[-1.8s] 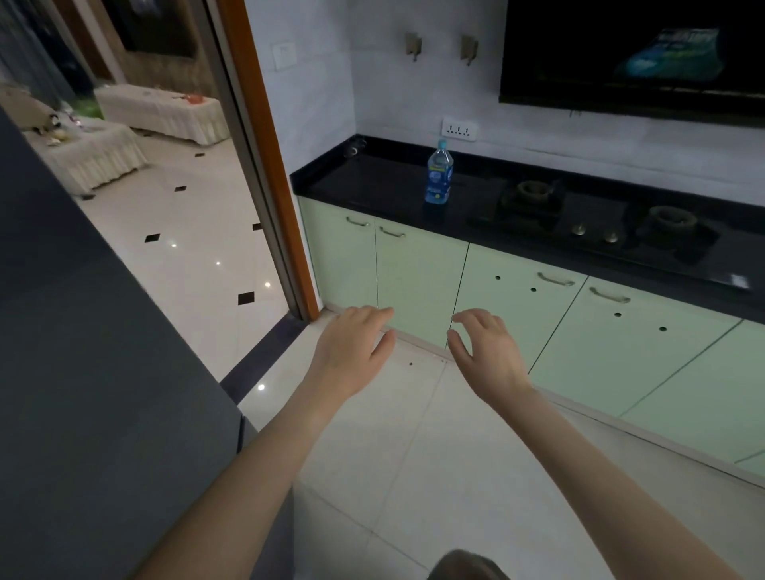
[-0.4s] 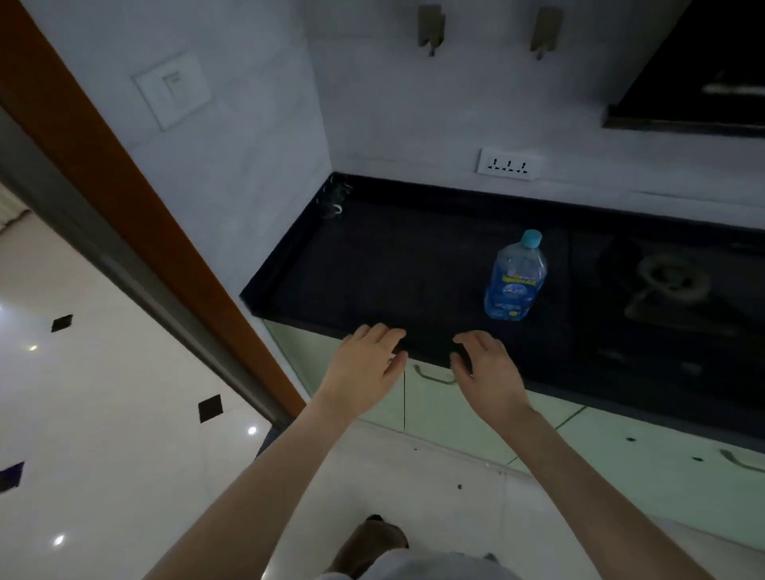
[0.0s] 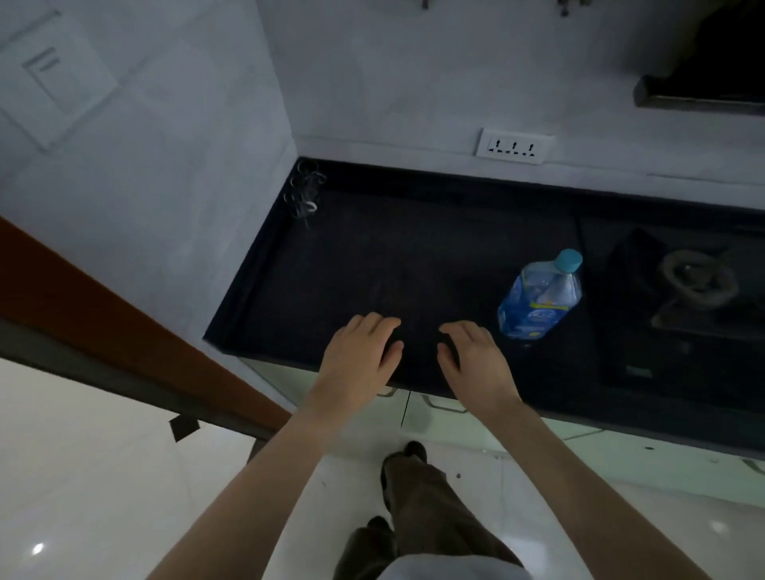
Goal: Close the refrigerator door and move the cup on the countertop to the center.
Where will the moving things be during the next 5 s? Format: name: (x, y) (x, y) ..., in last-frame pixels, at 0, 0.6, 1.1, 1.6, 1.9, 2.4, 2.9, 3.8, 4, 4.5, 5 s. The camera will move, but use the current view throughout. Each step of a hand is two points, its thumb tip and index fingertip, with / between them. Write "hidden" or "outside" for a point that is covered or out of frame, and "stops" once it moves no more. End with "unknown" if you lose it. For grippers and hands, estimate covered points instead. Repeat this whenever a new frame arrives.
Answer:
glass cup with white handle: (300, 207) (300, 207) (300, 207) (300, 207) (300, 207) (300, 207) (303, 201) (314, 203) (335, 209) (403, 262) (414, 278)
glass cup with greenish handle: (305, 193) (305, 193) (305, 193) (305, 193) (305, 193) (305, 193) (307, 187) (331, 195) (356, 202) (427, 263) (438, 286)
left hand: (398, 341)/(396, 319) (386, 256)/(385, 239) (340, 211)/(340, 200) (301, 198)/(297, 188) (305, 208)/(297, 198) (302, 197)/(286, 190) (308, 198)/(292, 191) (319, 207)/(313, 204) (340, 217)/(333, 207) (408, 276)/(404, 255) (418, 295)/(416, 266)
right hand: (443, 346)/(443, 329) (421, 265)/(420, 252) (368, 215)/(369, 205) (317, 199)/(319, 185) (311, 207)/(313, 197) (314, 190)/(315, 183) (315, 193)/(317, 193) (327, 199)/(333, 183) (350, 208)/(358, 191) (419, 271)/(429, 253) (431, 297)/(441, 279)

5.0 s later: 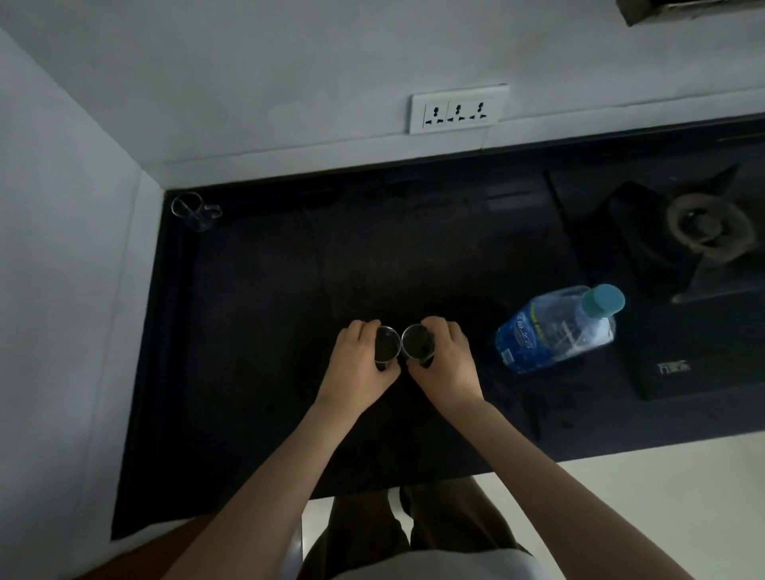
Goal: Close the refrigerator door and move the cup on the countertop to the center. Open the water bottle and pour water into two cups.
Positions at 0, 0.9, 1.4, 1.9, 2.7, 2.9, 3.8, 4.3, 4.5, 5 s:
blue plastic water bottle: (556, 329) (556, 329) (556, 329) (535, 327) (509, 314) (505, 312) (485, 299) (482, 304) (481, 303) (474, 306)
teal bottle cap: (604, 300) (612, 302) (617, 303) (599, 298) (561, 275) (555, 274) (520, 258) (523, 266) (519, 267) (432, 264)
left hand: (396, 361)/(380, 319) (508, 303)/(496, 244) (644, 321)/(631, 267) (614, 305)/(600, 274) (557, 278)/(572, 245) (560, 280)/(545, 265) (554, 260)/(509, 227) (542, 277)/(529, 214) (507, 271)/(532, 236) (443, 274)/(430, 254)
right hand: (412, 358)/(418, 330) (566, 274)/(578, 211) (580, 376)/(591, 280) (543, 357)/(570, 288) (510, 337)/(551, 281) (502, 336)/(545, 279) (479, 322)/(526, 264) (475, 328)/(522, 269) (474, 328)/(519, 269) (459, 330)/(508, 276)

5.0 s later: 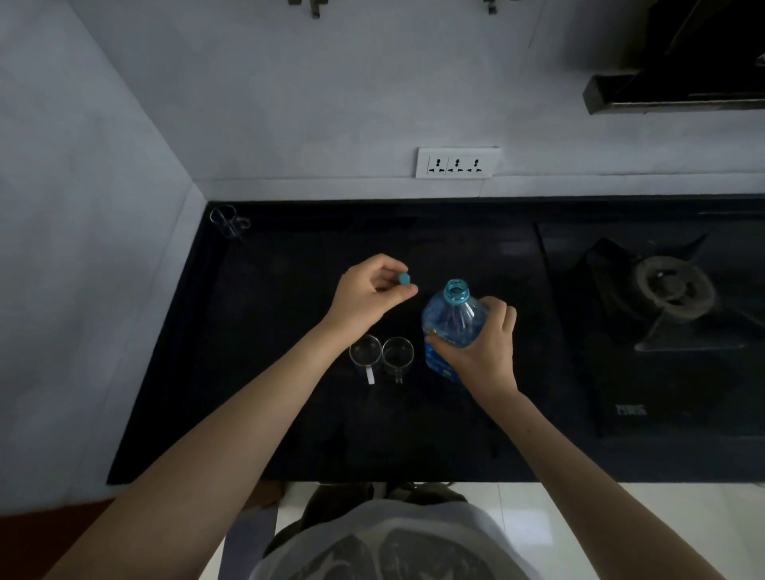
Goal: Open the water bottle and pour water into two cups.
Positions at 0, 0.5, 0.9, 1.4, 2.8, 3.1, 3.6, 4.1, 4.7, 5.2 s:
glass cup with greenish handle: (398, 355) (398, 355) (398, 355) (398, 355) (410, 236) (414, 233) (418, 238) (416, 232) (415, 236) (410, 246)
blue plastic water bottle: (453, 330) (441, 324) (442, 327) (443, 325) (492, 171) (515, 139) (538, 126) (535, 124) (534, 119) (541, 106)
teal bottle cap: (404, 279) (354, 297) (343, 316) hidden (347, 324) stops
left hand: (415, 290)/(408, 273) (362, 309)/(361, 291) (349, 328)/(350, 309) (384, 339)/(379, 306) (422, 258)/(412, 215) (427, 258)/(417, 208) (430, 260)/(420, 210) (427, 255)/(417, 202) (427, 260)/(417, 208) (424, 268)/(412, 218)
right hand: (428, 342)/(475, 301) (420, 337)/(471, 306) (421, 337)/(473, 311) (421, 336)/(471, 307) (468, 209)/(495, 137) (492, 185)/(501, 100) (518, 183)/(511, 97) (521, 177)/(505, 97) (532, 165)/(498, 96) (538, 143)/(511, 77)

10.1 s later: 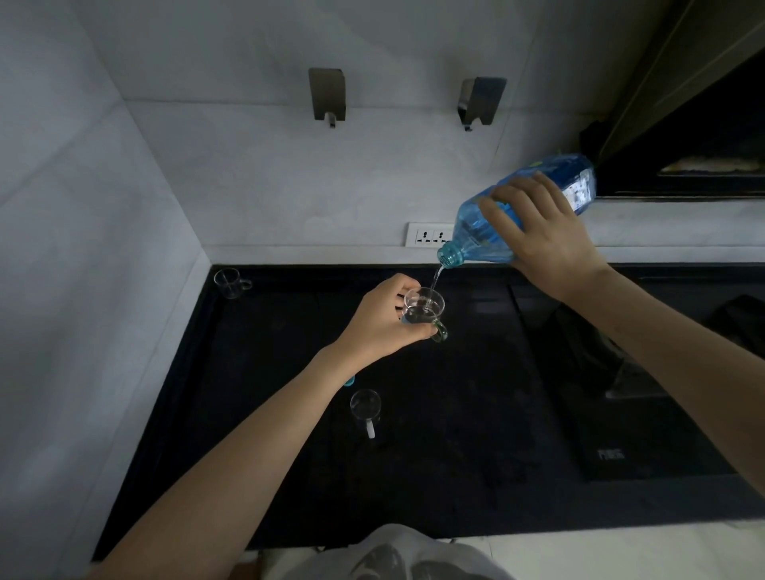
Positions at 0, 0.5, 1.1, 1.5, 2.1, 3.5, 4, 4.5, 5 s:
glass cup with white handle: (366, 408) (366, 408) (366, 408) (366, 408) (366, 408) (378, 404) (384, 372) (408, 280) (416, 276)
glass cup with greenish handle: (423, 309) (422, 311) (420, 348) (421, 388) (418, 404) stops
blue plastic water bottle: (520, 210) (508, 227) (483, 312) (481, 366) (474, 372) (473, 377) (469, 359) (477, 247) (501, 211)
left hand: (435, 331)/(422, 290) (434, 333)/(421, 292) (432, 370)/(422, 336) (432, 408)/(423, 380) (422, 424)/(424, 394) (395, 422)/(387, 385) (394, 392)/(386, 371) (423, 304)/(407, 270) (430, 303)/(417, 258)
right hand: (513, 231)/(490, 193) (498, 256)/(483, 210) (464, 327)/(497, 281) (462, 370)/(498, 340) (455, 381)/(494, 354) (452, 381)/(497, 358) (450, 365)/(488, 336) (460, 272)/(489, 217) (486, 241)/(485, 183)

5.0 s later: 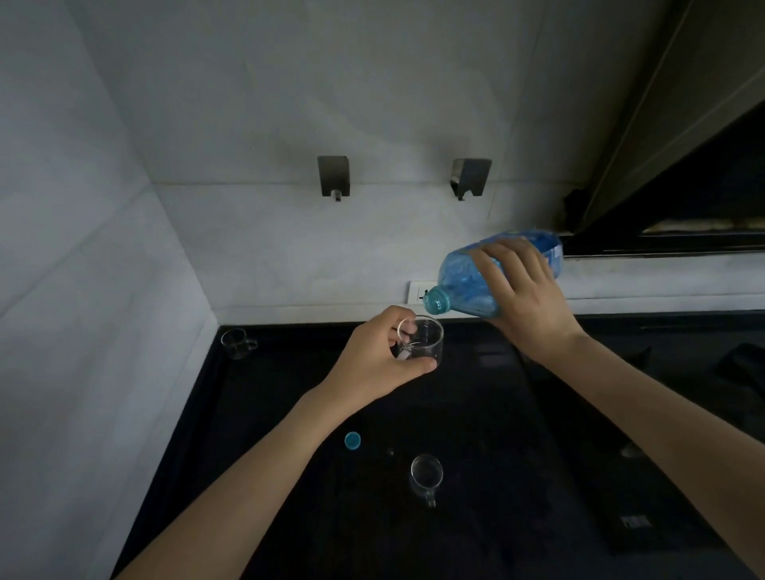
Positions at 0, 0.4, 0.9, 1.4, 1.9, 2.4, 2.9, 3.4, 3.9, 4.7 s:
glass cup with white handle: (420, 340) (417, 352) (410, 357) (410, 360) (413, 361) (412, 363) (414, 367) (413, 369) (412, 372) (407, 372)
blue plastic water bottle: (496, 275) (499, 267) (493, 265) (500, 258) (503, 258) (502, 256) (507, 256) (505, 256) (501, 260) (492, 271)
left hand: (434, 364)/(420, 320) (432, 373)/(417, 327) (428, 376)/(413, 331) (428, 378)/(414, 335) (429, 381)/(415, 336) (427, 381)/(412, 336) (430, 386)/(417, 343) (430, 388)/(415, 342) (432, 390)/(416, 346) (428, 389)/(410, 343)
right hand: (484, 302)/(479, 251) (508, 277)/(473, 250) (503, 275)/(469, 247) (498, 280)/(474, 241) (502, 275)/(477, 240) (501, 267)/(476, 237) (512, 266)/(479, 239) (506, 269)/(477, 240) (506, 269)/(474, 243) (502, 276)/(464, 254)

